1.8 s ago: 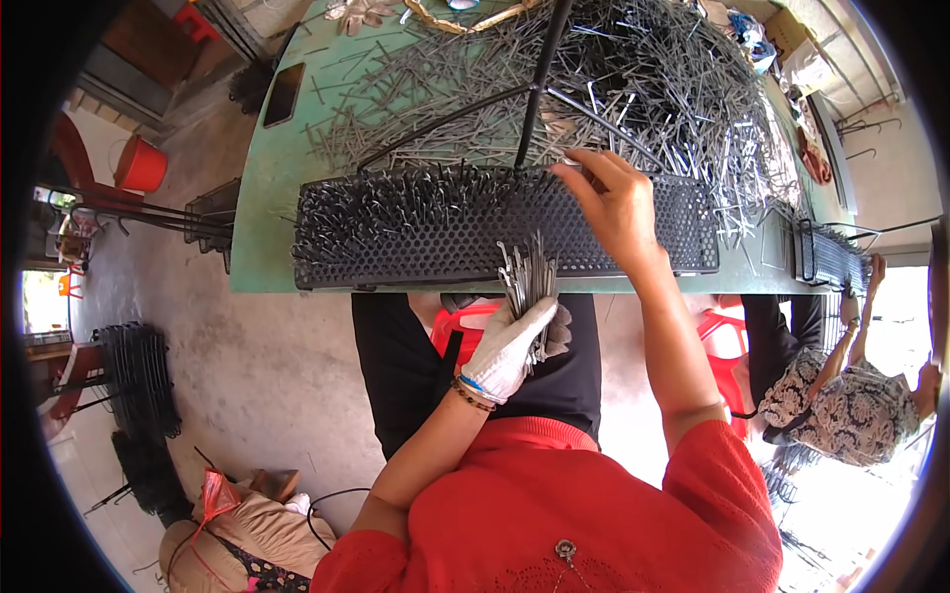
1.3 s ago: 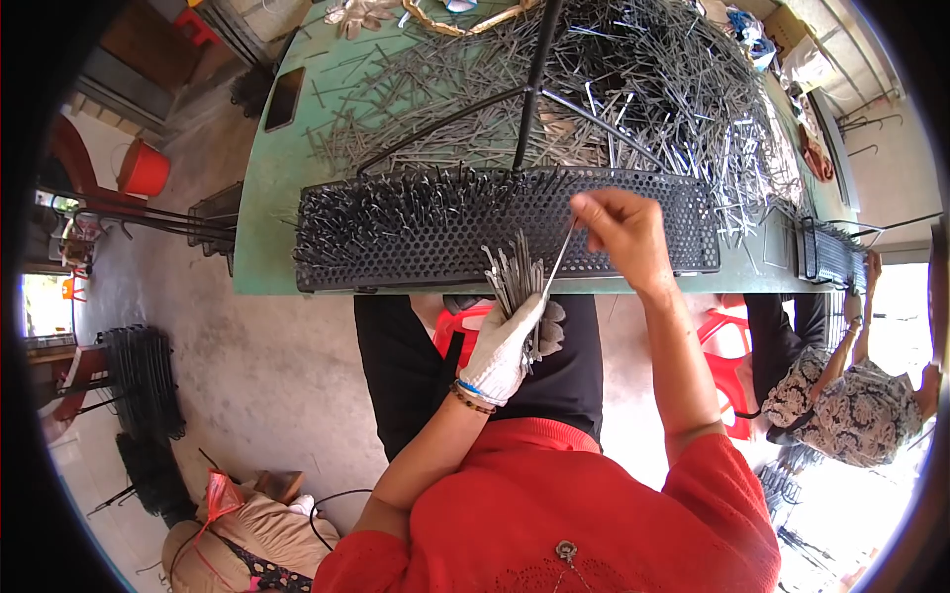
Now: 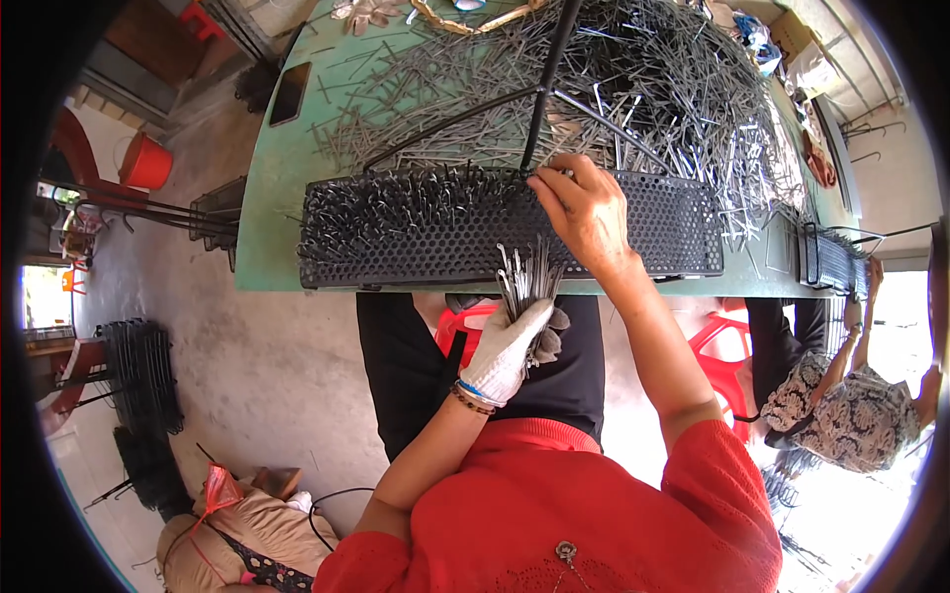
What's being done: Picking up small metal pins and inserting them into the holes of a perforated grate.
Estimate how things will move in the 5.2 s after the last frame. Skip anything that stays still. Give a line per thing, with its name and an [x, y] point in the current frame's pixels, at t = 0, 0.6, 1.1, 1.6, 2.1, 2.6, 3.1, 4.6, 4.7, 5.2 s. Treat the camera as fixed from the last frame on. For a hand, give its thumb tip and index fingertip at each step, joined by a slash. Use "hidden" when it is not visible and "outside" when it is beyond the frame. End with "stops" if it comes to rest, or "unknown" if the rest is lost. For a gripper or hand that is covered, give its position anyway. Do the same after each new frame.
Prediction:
thin metal pin: hidden [551, 261] [545, 180] [529, 182] [528, 183] [549, 186] [532, 189] hidden hidden hidden
right hand: [545, 179]/[547, 166] [562, 220]/[558, 221] [559, 170]/[565, 163] [543, 176]/[551, 171] [543, 177]/[551, 183] [574, 178]/[577, 169] [543, 193]/[554, 178] [559, 237]/[555, 237] [570, 224]/[564, 227] [575, 232]/[568, 230]

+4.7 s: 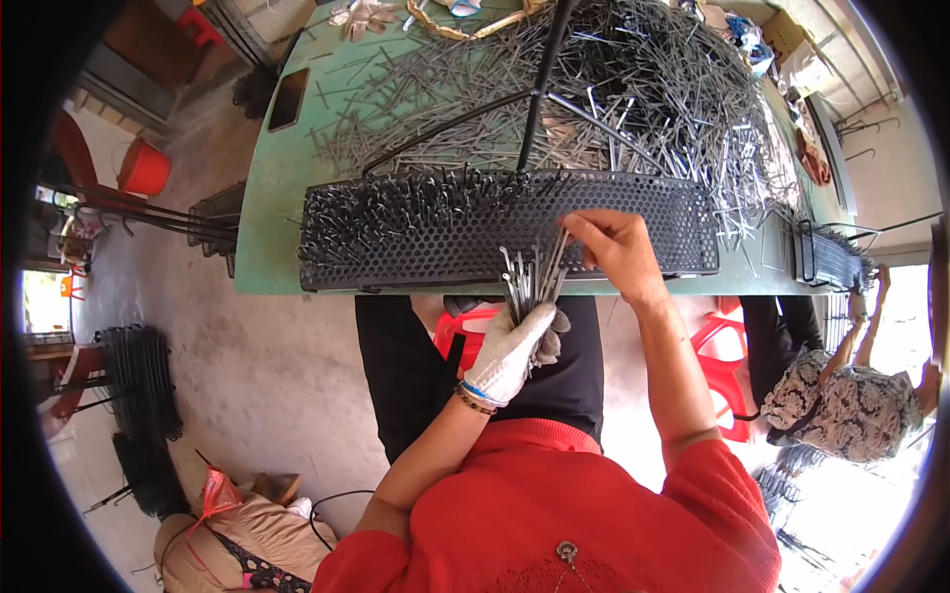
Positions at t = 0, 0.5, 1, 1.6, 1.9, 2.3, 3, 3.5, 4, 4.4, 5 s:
thin metal pin: [557, 259] [561, 269] [565, 178] [555, 175] [557, 176] [557, 180] [550, 184] [590, 196] [561, 179] [554, 181] hidden
right hand: [569, 224]/[562, 227] [573, 232]/[567, 231] [586, 168]/[585, 155] [568, 181]/[566, 165] [568, 182]/[569, 169] [566, 182]/[570, 174] [558, 190]/[567, 180] [607, 173]/[603, 168] [576, 171]/[579, 158] [564, 192]/[569, 177] [557, 236]/[552, 238]

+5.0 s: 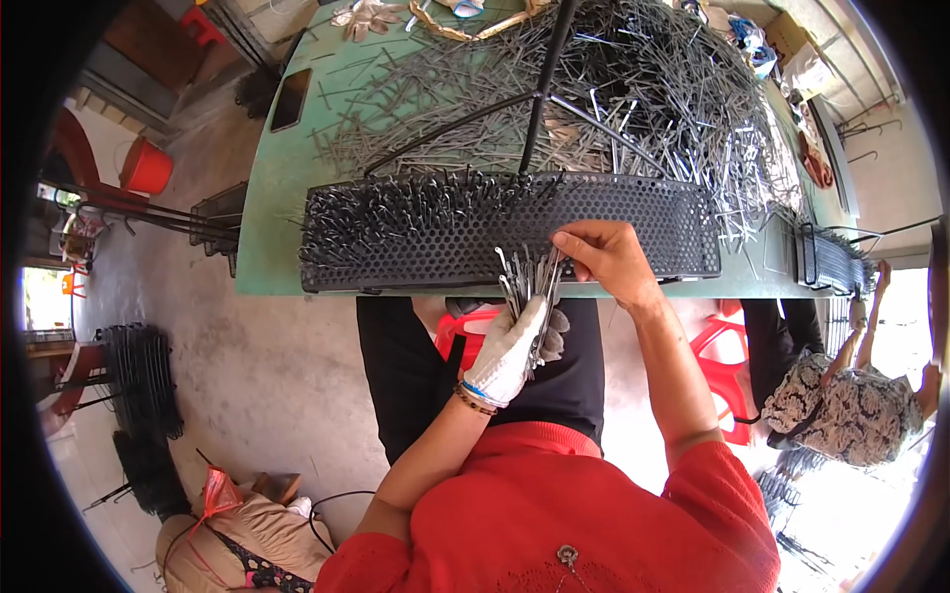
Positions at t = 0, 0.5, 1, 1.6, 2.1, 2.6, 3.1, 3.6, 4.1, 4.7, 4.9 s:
thin metal pin: [552, 271] [560, 267] [545, 184] [538, 179] [536, 178] [534, 180] [522, 186] [519, 186] [517, 184] [522, 191] hidden
left hand: [540, 299]/[554, 317] [530, 299]/[545, 305] [550, 311]/[556, 314] [551, 315]/[555, 314] [558, 320]/[561, 319] [556, 314]/[562, 310] [551, 315]/[559, 307] [551, 313]/[560, 309] [550, 312]/[556, 309] [540, 310]/[543, 317] [536, 308]/[543, 313]
right hand: [558, 239]/[553, 241] [575, 224]/[569, 225] [560, 174]/[562, 160] [551, 169]/[555, 158] [548, 172]/[552, 162] [544, 175]/[551, 163] [538, 183]/[540, 173] [534, 189]/[535, 177] [535, 189]/[533, 177] [539, 199]/[539, 183] [548, 232]/[554, 221]

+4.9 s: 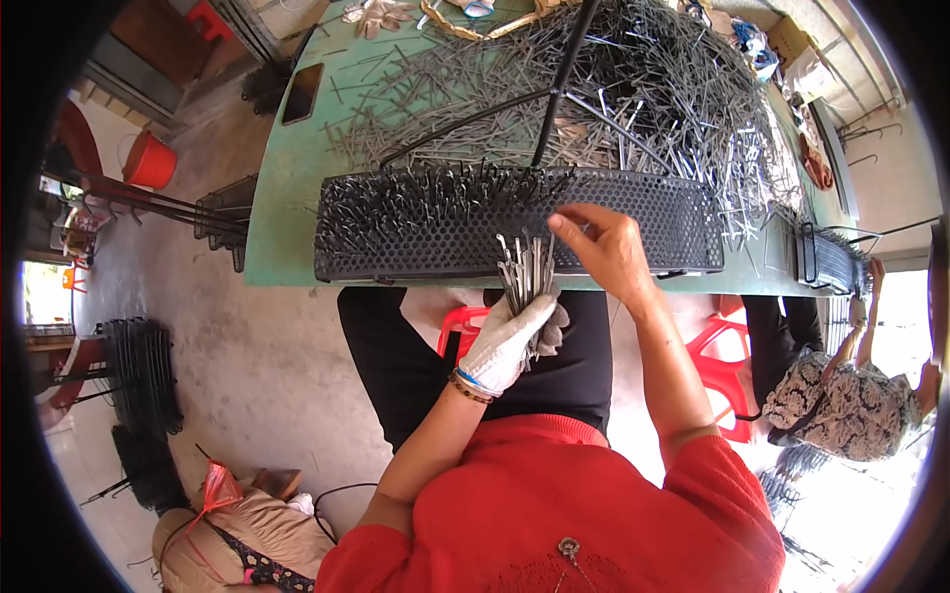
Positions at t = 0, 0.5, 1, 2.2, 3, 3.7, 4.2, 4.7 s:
thin metal pin: [549, 259] [584, 194] [559, 180] [546, 197] [524, 195] hidden hidden hidden
thin metal pin: hidden hidden hidden hidden hidden [541, 265] [544, 260] [575, 195]
right hand: [560, 225]/[565, 214] [599, 179]/[597, 172] [574, 173]/[579, 161] [560, 200]/[561, 188] [538, 207]/[537, 194] [547, 238]/[546, 236] [556, 222]/[556, 227] [600, 176]/[598, 177]

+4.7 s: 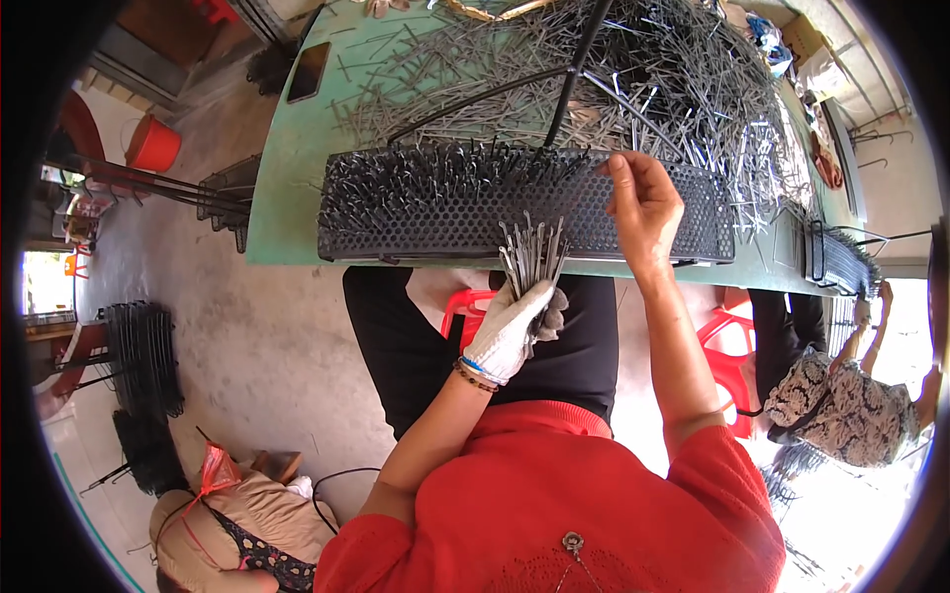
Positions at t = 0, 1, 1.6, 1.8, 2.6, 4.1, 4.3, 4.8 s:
thin metal pin: [589, 178] [551, 173] [555, 172] [552, 177] hidden hidden hidden hidden
thin metal pin: hidden hidden hidden hidden hidden hidden [551, 258] [549, 186]
right hand: [616, 160]/[612, 160] [566, 173]/[569, 162] [566, 174]/[568, 164] [564, 180]/[567, 170] [569, 224]/[567, 225] [567, 212]/[573, 202] [554, 233]/[555, 230] [570, 168]/[568, 165]

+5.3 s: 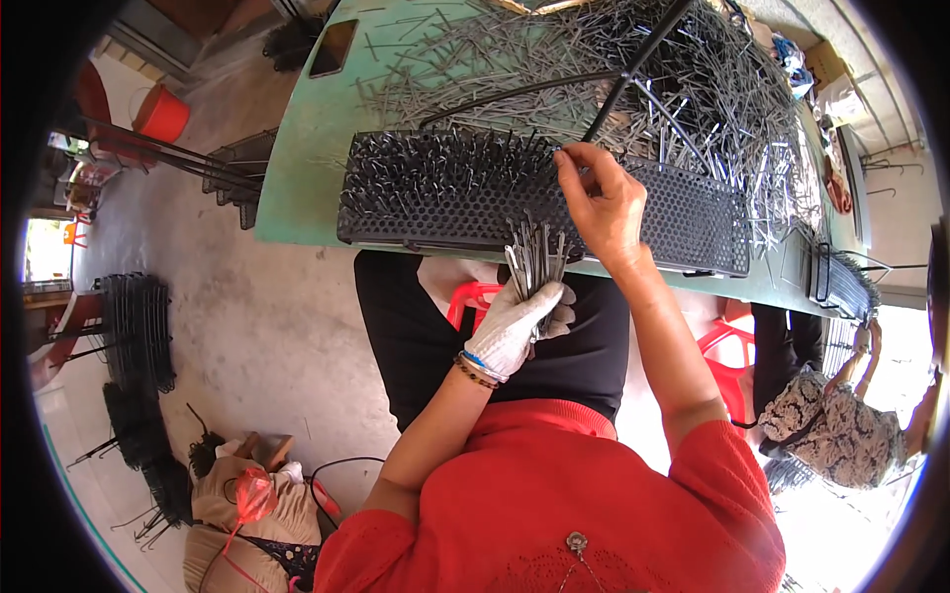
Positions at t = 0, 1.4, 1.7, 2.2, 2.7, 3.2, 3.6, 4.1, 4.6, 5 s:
thin metal pin: hidden [577, 235] [567, 173] [556, 168] [546, 173] [543, 176] [534, 180] hidden hidden hidden
thin metal pin: hidden hidden hidden hidden hidden hidden hidden [559, 254] [581, 173] [553, 176]
left hand: [555, 288]/[560, 283] [548, 272]/[559, 275] [548, 274]/[552, 280] [547, 277]/[552, 282] [551, 278]/[555, 284] [547, 276]/[553, 282] [549, 276]/[552, 287] [542, 268]/[555, 273] [546, 272]/[554, 277] [550, 276]/[554, 278]
right hand: [562, 160]/[570, 150] [587, 203]/[585, 204] [589, 156]/[590, 147] [571, 164]/[573, 151] [559, 180]/[562, 166] [555, 180]/[561, 170] [546, 183]/[558, 176] [572, 224]/[577, 219] [601, 163]/[606, 154] [569, 176]/[571, 164]

